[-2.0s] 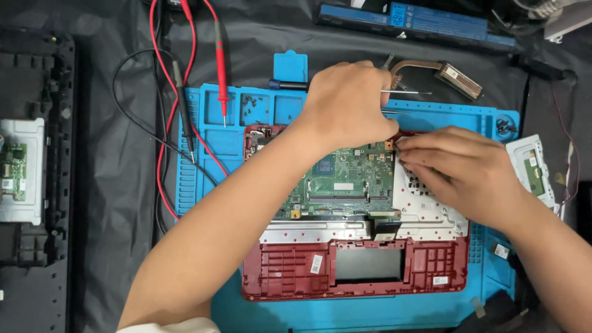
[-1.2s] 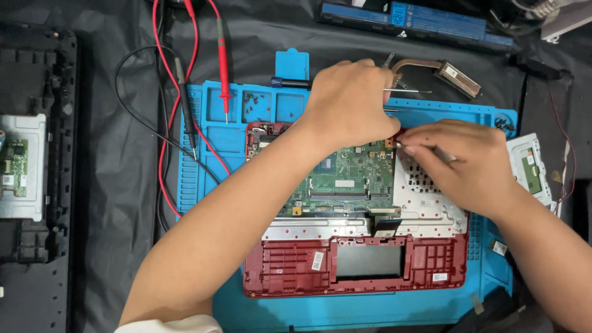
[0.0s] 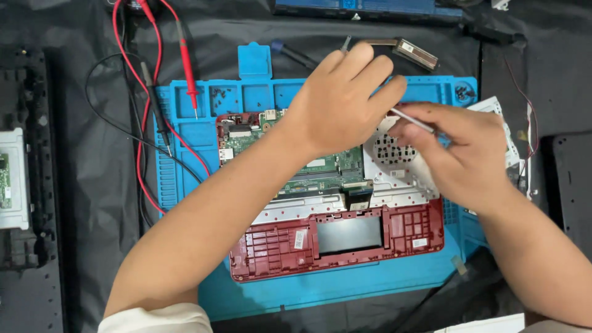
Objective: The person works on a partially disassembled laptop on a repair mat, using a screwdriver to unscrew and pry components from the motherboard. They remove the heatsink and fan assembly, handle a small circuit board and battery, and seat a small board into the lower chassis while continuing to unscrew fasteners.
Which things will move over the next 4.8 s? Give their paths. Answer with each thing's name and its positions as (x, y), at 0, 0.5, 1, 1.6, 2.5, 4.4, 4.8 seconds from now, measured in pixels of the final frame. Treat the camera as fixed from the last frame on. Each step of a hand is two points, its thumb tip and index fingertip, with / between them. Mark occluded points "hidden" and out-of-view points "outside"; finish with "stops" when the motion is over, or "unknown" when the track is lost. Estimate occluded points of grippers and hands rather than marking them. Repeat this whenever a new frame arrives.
screwdriver with black and blue handle: (370, 98) (370, 105) (440, 112) (430, 154) (519, 141) (468, 129) (470, 130)
left hand: (380, 104)/(392, 86) (386, 114)/(409, 90) (401, 114)/(404, 90) (454, 97)/(460, 61) (399, 61)/(388, 33) (221, 182)/(235, 137) (207, 162)/(214, 136)
right hand: (405, 127)/(401, 108) (406, 142)/(406, 123) (503, 137)/(497, 138) (432, 205)/(424, 195) (535, 140)/(524, 143) (474, 121)/(469, 107) (475, 125)/(470, 115)

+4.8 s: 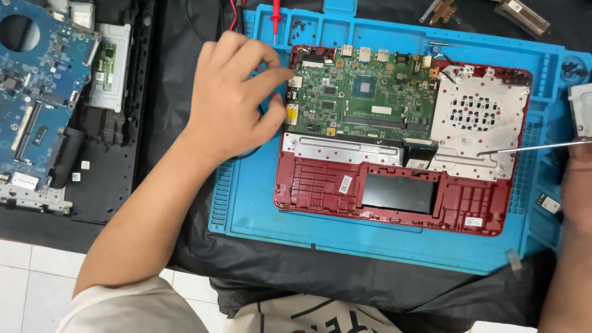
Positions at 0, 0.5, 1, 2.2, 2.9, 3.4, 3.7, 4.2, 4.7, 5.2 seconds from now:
screwdriver with black and blue handle: (569, 143) (579, 151) outside (585, 44) (397, 21) (451, 50) (454, 38) (435, 41) (434, 44) (425, 51)
left hand: (276, 101)/(289, 76) (281, 103)/(289, 83) (292, 90)/(304, 73) (286, 78)/(298, 60) (286, 73)/(287, 62) (312, 105)/(313, 74) (317, 102)/(311, 86) (316, 92)/(306, 90) (311, 99)/(300, 97) (312, 99)/(302, 94)
right hand: (578, 139)/(575, 126) outside/(574, 152) outside outside (438, 25)/(464, 1) (522, 45)/(524, 35) (524, 25)/(531, 21) (507, 17)/(510, 16) (497, 18)/outside (487, 29)/outside

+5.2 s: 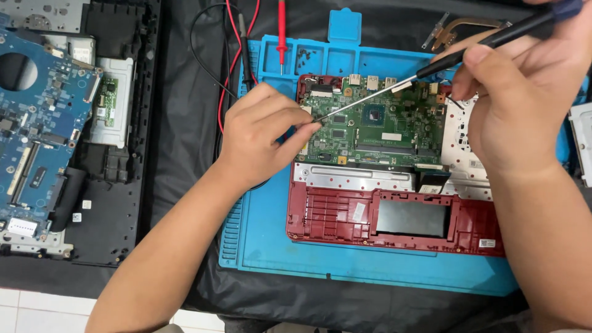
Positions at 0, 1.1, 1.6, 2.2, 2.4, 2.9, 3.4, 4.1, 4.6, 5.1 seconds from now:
screwdriver with black and blue handle: (420, 74) (360, 50) (356, 47) (346, 51) (330, 62) (320, 73) (317, 78) (311, 73) (322, 79) (320, 70)
left hand: (316, 124)/(306, 120) (296, 105)/(294, 95) (292, 99)/(293, 91) (292, 98)/(293, 91) (293, 98)/(295, 92) (293, 106)/(297, 97) stops
right hand: (480, 55)/(521, 16) (439, 25)/(427, 26) (472, 40)/(474, 23) (480, 41)/(491, 12) (407, 49)/(420, 18) (375, 63)/(378, 9) (388, 51)/(359, 15) (366, 60)/(361, 25) (327, 58)/(373, 38) (368, 63)/(364, 42)

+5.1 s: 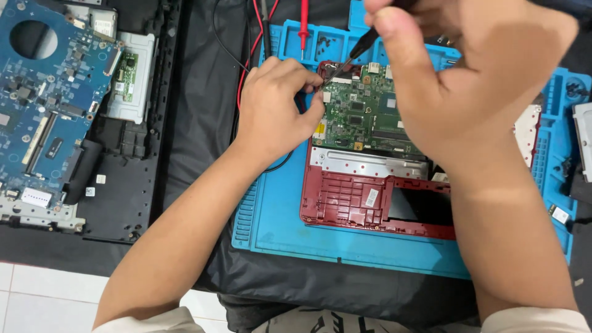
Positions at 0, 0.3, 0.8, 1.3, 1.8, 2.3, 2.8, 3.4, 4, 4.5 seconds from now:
screwdriver with black and blue handle: (357, 51) (356, 52) (353, 52) (348, 51) (355, 39) (474, 65) (566, 84) (511, 166) (527, 178) (523, 185)
left hand: (316, 95)/(316, 87) (317, 94)/(316, 88) (318, 98)/(315, 91) (322, 101)/(316, 91) (321, 99)/(316, 89) (342, 126)/(326, 78) (342, 130)/(330, 82) (342, 121)/(335, 84) (389, 189)/(403, 141) (419, 218)/(430, 167)
right hand: (408, 45)/(406, 23) (400, 43)/(410, 33) (402, 38)/(400, 25) (382, 26)/(371, 19) (396, 39)/(381, 17) unknown

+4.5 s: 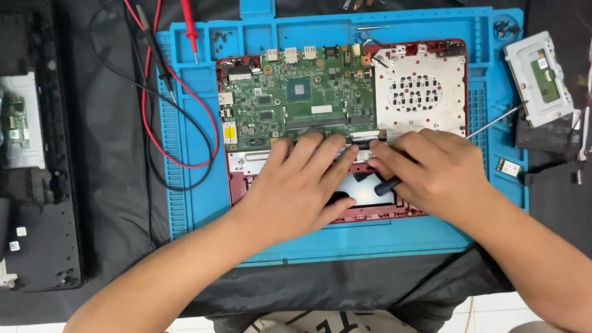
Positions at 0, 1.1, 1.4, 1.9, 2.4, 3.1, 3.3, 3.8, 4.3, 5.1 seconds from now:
screwdriver with black and blue handle: (449, 150) (441, 152) (440, 151) (452, 148) (451, 138) (449, 133) (440, 130) (437, 132) stops
left hand: (349, 204)/(348, 149) (355, 161)/(345, 164) (350, 154)/(343, 159) (341, 158)/(350, 141) (344, 161)/(342, 162) (341, 156)/(344, 140) (348, 151)/(343, 136) (355, 153)/(342, 136) (351, 143)/(339, 141) (360, 164)/(348, 131)
right hand: (379, 162)/(373, 146) (374, 158)/(385, 149) (375, 158)/(385, 149) (397, 152)/(386, 139) (400, 156)/(381, 134) (385, 136)/(386, 127) (377, 135)/(381, 126) (365, 147)/(380, 122) (372, 138)/(383, 129) (369, 149)/(380, 123)

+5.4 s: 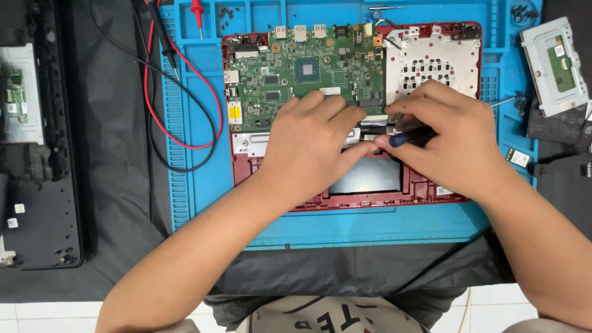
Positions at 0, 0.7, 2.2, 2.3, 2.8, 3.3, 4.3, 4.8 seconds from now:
screwdriver with black and blue handle: (450, 119) (466, 124) (511, 133) (510, 130) (504, 130) (498, 140) (396, 201) (352, 234)
left hand: (369, 152)/(358, 120) (352, 132)/(358, 115) (511, 116)/(555, 69) (524, 118)/(562, 78) (513, 95)/(517, 86) (504, 107)/(518, 90) (478, 92)/(500, 85) (342, 224)/(351, 216)
right hand: (381, 141)/(393, 111) (407, 130)/(407, 117) (408, 145)/(439, 122) (409, 140)/(441, 124) (407, 149)/(436, 134) (401, 163)/(429, 139) (374, 245)/(373, 230) (353, 258)/(344, 252)

